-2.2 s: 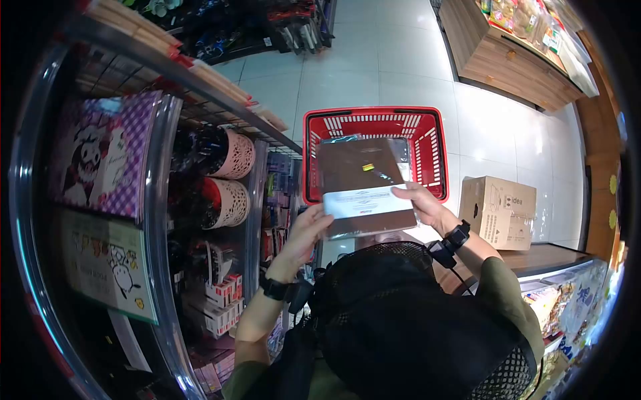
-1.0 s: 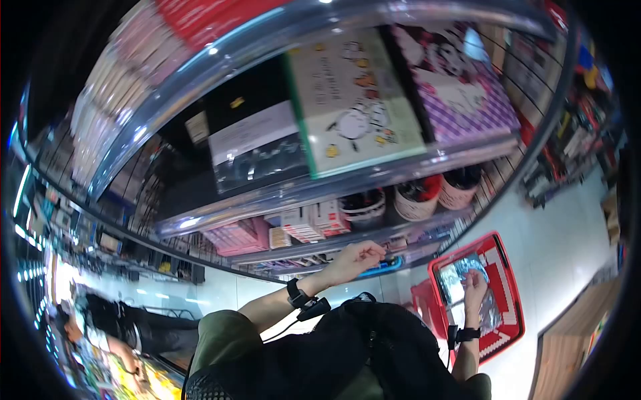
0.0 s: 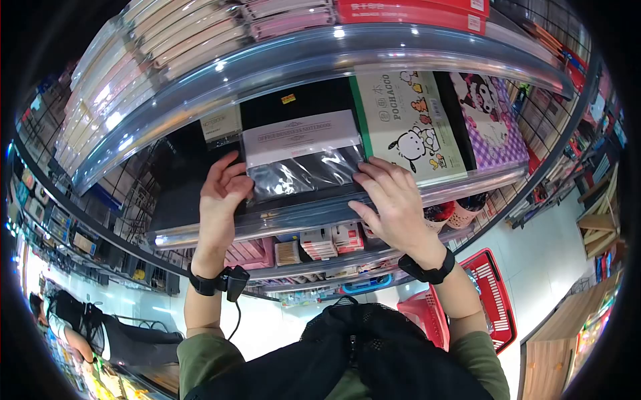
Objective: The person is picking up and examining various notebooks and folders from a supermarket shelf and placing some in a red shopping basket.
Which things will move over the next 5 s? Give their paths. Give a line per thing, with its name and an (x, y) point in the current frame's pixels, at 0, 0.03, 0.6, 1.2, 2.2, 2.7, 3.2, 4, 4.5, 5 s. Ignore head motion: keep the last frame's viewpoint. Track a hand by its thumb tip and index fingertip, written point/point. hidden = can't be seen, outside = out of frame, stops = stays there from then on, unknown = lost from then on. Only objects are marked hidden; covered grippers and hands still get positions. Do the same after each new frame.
black plastic-wrapped business notebook: (298, 130) (300, 129) (273, 153) (409, 206) (498, 329) (490, 322) stops
brown plastic-wrapped business notebook: hidden hidden (265, 118) (265, 118) (265, 118) (265, 118) (265, 118) (303, 125) (288, 147) (266, 188)
left hand: (253, 182)/(242, 154) (252, 179)/(242, 153) (255, 190)/(259, 169) (358, 279)/(352, 242) (461, 298)/(461, 295) (426, 293)/(426, 290) (381, 245)/(388, 234) (259, 174)/(249, 148) (263, 155)/(270, 148) (238, 238)/(243, 208)
right hand: (358, 207)/(365, 176) (359, 207)/(365, 177) (364, 210)/(372, 173) (450, 265)/(444, 222) (471, 344)/(470, 342) (464, 348)/(464, 347) (463, 259)/(462, 254) (356, 201)/(362, 171) (357, 201)/(363, 170) (384, 237)/(389, 168)

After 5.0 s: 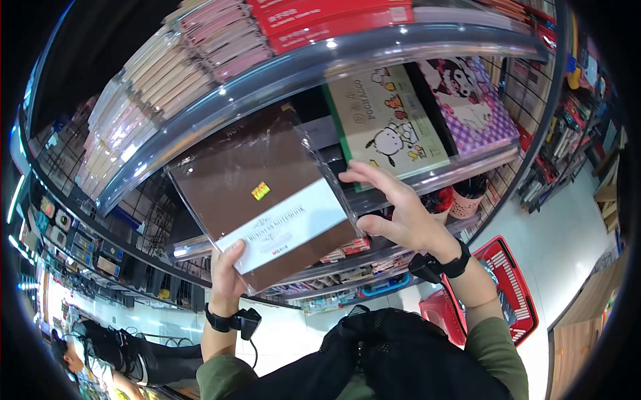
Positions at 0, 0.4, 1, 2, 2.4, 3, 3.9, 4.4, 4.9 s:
brown plastic-wrapped business notebook: (262, 198) (405, 228) (477, 315) (488, 323) stops
navy plastic-wrapped business notebook: (317, 120) (317, 120) (317, 120) (317, 120) (317, 120) (298, 137) (300, 137) (251, 174) (308, 206)
left hand: (238, 239)/(244, 216) (392, 273)/(391, 246) (475, 308)/(478, 304) (434, 265)/(438, 260) (314, 196)/(312, 179) (260, 167)/(260, 155) (272, 143)/(278, 140) (218, 194)/(232, 188) (275, 260)/(276, 233)
right hand: (355, 226)/(355, 165) (464, 273)/(463, 238) (502, 330)/(498, 323) (493, 292)/(494, 287) (437, 230)/(435, 216) (331, 211)/(339, 173) (331, 209)/(337, 176) (331, 209)/(342, 180) (390, 242)/(374, 206)

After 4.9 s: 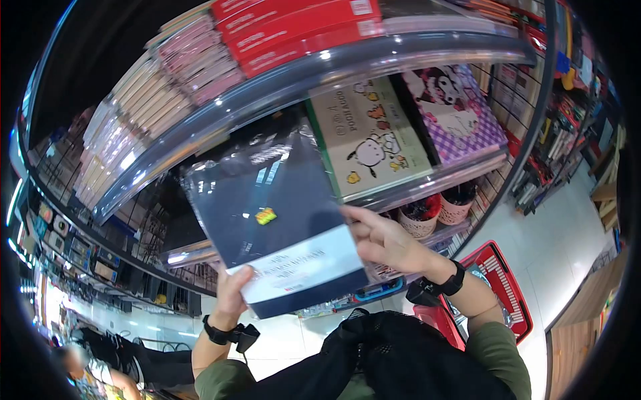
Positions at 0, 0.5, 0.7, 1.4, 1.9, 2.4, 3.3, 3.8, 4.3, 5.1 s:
navy plastic-wrapped business notebook: (272, 218) (494, 264) (499, 299) (482, 326) (501, 313) stops
left hand: (248, 269)/(251, 242) (456, 280)/(456, 272) (464, 296)/(464, 295) (439, 289)/(442, 288) (391, 247)/(394, 237) (251, 160)/(243, 153) (330, 164)/(324, 166) (319, 170)/(324, 162) (319, 174)/(325, 164) (348, 142)/(355, 149)
right hand: (353, 252)/(342, 215) (496, 289)/(492, 273) (497, 315)/(491, 309) (484, 343)/(483, 345) (492, 257)/(491, 253) (406, 182)/(403, 171) (390, 170)/(391, 153) (390, 171)/(392, 153) unknown

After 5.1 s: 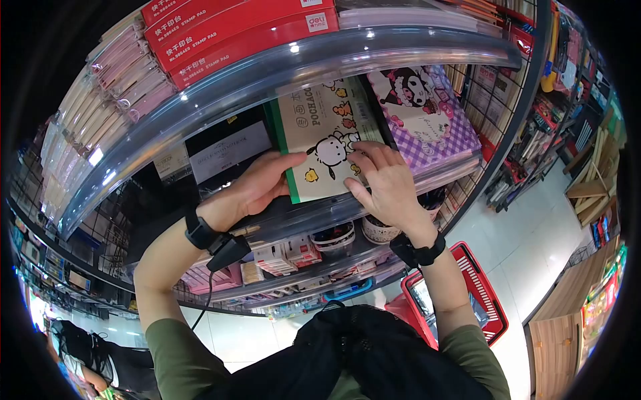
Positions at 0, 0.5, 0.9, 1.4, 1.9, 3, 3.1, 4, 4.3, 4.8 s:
pair of green Pochacco drawing books: (325, 135) (260, 170) (293, 188) (402, 237) (446, 286) (461, 314) (444, 317) stops
green Pochacco drawing book: hidden (319, 124) (319, 124) (319, 124) (319, 124) (319, 124) (319, 124) (319, 124) (307, 131) (311, 129)
left hand: (304, 152)/(314, 158) (237, 207)/(249, 197) (279, 258)/(287, 249) (348, 282)/(351, 280) (410, 285)/(409, 288) (400, 270)/(403, 267) (398, 267)/(401, 264) (278, 192)/(262, 169) (279, 188)/(271, 162) (279, 181)/(273, 155)
right hand: (353, 183)/(357, 157) (348, 183)/(357, 150) (352, 221)/(354, 191) (422, 286)/(428, 269) (451, 307)/(451, 294) (465, 324)/(467, 323) (468, 306)/(469, 305) (344, 177)/(347, 148) stops

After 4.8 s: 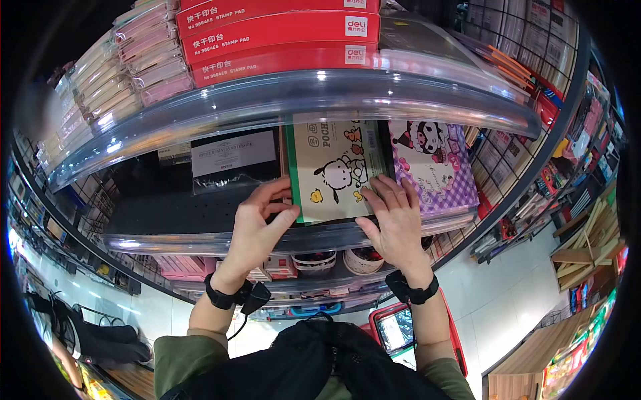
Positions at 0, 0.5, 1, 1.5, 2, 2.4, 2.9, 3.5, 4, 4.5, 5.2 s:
green Pochacco drawing book: (335, 163) (329, 165) (339, 194) (457, 275) (451, 342) (442, 358) (426, 364) (411, 363) stops
kraft Chinese exercise notebook: hidden hidden hidden (344, 156) (344, 156) (344, 156) (344, 156) (344, 156) (344, 156) (344, 156) (333, 165)
left hand: (294, 211)/(292, 182) (313, 186)/(319, 181) (290, 271)/(294, 242) (400, 308)/(405, 289) (426, 343)/(430, 337) (422, 356)/(421, 350) (402, 325)/(400, 325) (381, 314)/(380, 315) (345, 280)/(349, 273) (283, 219)/(276, 189) (285, 203)/(291, 181)
right hand: (358, 221)/(370, 192) (361, 223)/(374, 189) (409, 247)/(409, 204) (445, 321)/(457, 300) (443, 361)/(448, 353) (432, 374)/(433, 369) (417, 381)/(420, 376) (428, 369)/(434, 368) (423, 270)/(424, 263) (361, 207)/(371, 187) (365, 204)/(370, 192)

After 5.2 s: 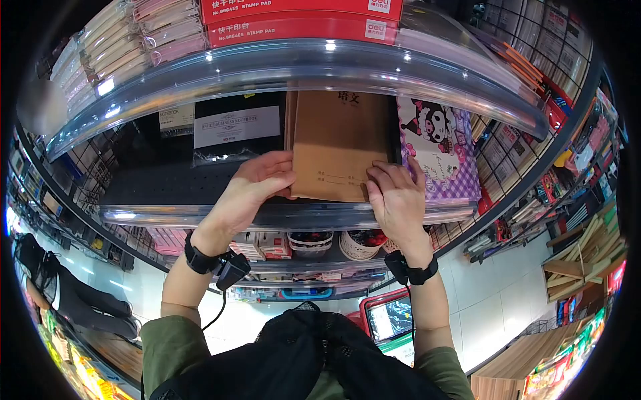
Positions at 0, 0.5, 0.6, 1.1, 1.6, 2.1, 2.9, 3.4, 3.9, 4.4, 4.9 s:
kraft Chinese exercise notebook: (340, 143) (344, 144) (344, 143) (340, 142) (306, 177) (422, 244) (413, 358) (419, 362) hidden hidden hidden
kraft diary notebook: hidden hidden hidden hidden hidden (360, 163) (409, 313) (423, 338) (405, 356) (404, 362) (404, 362)
left hand: (290, 175)/(298, 155) (308, 183)/(307, 160) (308, 182)/(307, 157) (320, 152)/(330, 153) (262, 225)/(265, 202) (363, 287)/(365, 270) (409, 310)/(404, 312) (424, 332)/(419, 334) (398, 323)/(397, 324) (382, 309)/(382, 308) (314, 207)/(320, 191)
right hand: (370, 185)/(376, 173) (373, 185)/(378, 174) (372, 185)/(377, 174) (376, 186)/(382, 172) (389, 207)/(395, 173) (428, 296)/(434, 272) (414, 365)/(414, 360) (419, 363)/(418, 363) (409, 374)/(411, 373) (424, 355)/(426, 352) (408, 234)/(412, 225)

